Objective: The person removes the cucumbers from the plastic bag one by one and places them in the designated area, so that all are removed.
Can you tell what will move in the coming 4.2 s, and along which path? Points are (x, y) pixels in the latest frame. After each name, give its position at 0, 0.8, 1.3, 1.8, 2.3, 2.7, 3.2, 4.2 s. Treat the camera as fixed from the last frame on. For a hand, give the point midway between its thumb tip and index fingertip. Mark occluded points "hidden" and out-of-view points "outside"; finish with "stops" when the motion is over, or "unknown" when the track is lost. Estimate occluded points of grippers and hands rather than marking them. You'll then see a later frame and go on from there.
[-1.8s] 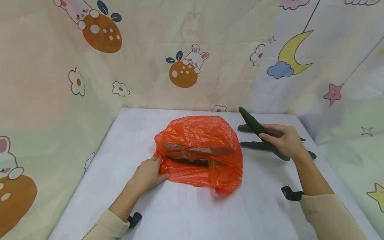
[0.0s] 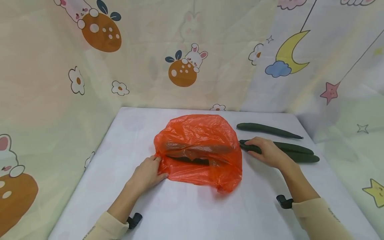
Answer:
red plastic bag: (199, 151) (201, 150) (202, 149) (202, 145) (203, 144) (200, 144) (198, 144) (194, 144)
dark green cucumber: (195, 161) (195, 161) (195, 161) (195, 161) (195, 161) (195, 161) (200, 154) (192, 151)
left hand: (165, 169) (170, 181) (175, 180) (178, 165) (183, 156) (179, 157) (173, 157) (163, 157)
right hand: (249, 150) (216, 157) (190, 171) (191, 164) (200, 158) (206, 158) (210, 161) (195, 159)

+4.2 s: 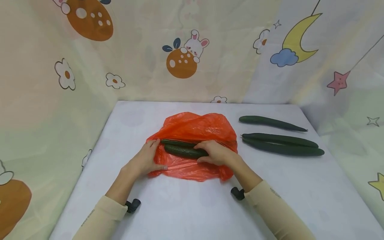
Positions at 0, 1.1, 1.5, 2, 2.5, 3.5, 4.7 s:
red plastic bag: (195, 141) (194, 138) (197, 142) (198, 150) (194, 156) (193, 150) (196, 149)
dark green cucumber: (196, 153) (187, 159) (174, 148) (158, 139) (164, 131) (222, 126) (258, 138)
right hand: (197, 157) (186, 160) (175, 152) (161, 142) (170, 136) (223, 132) (260, 143)

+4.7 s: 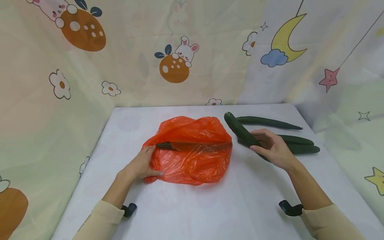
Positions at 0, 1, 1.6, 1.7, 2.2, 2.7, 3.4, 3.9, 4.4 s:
dark green cucumber: (247, 137) (275, 151) (282, 157) (282, 156) (280, 155) (281, 157) (284, 160) stops
left hand: (160, 160) (160, 160) (161, 160) (160, 160) (160, 160) (161, 161) (165, 169) (169, 172) (163, 169)
right hand: (252, 142) (278, 155) (284, 159) (284, 159) (281, 155) (271, 150) (260, 153) (252, 151) (236, 146)

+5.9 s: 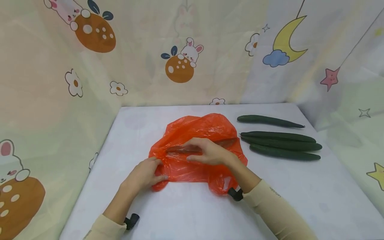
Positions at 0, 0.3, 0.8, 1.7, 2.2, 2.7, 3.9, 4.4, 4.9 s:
red plastic bag: (198, 150) (198, 149) (200, 149) (199, 148) (200, 147) (199, 148) (200, 145) stops
left hand: (166, 174) (166, 174) (167, 174) (167, 173) (167, 174) (167, 175) (170, 159) stops
right hand: (185, 155) (178, 155) (172, 153) (169, 167) (179, 168) (187, 164) (176, 162) (184, 151) (193, 152)

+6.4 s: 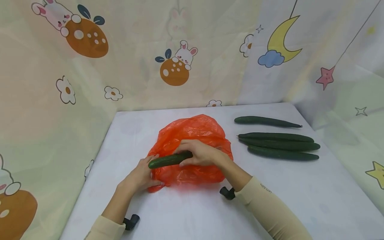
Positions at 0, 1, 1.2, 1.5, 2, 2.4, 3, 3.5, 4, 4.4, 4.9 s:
red plastic bag: (192, 146) (199, 149) (198, 150) (199, 152) (197, 164) (190, 164) (194, 160) stops
dark green cucumber: (183, 157) (156, 155) (154, 152) (157, 137) (160, 136) (185, 130) (225, 138) (254, 145) (272, 154) (284, 160) (290, 164)
right hand: (177, 163) (155, 158) (151, 154) (154, 141) (160, 138) (184, 135) (222, 140) (249, 147) (264, 156) (269, 163) (273, 166)

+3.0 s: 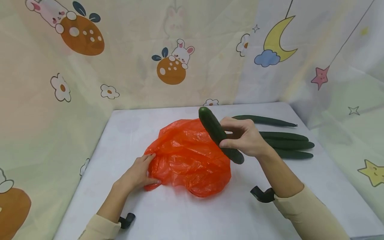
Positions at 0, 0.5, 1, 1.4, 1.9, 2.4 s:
dark green cucumber: (220, 137) (249, 144) (267, 153) (279, 158) (285, 162) hidden
right hand: (218, 139) (245, 146) (259, 155) (264, 162) (268, 164) unknown

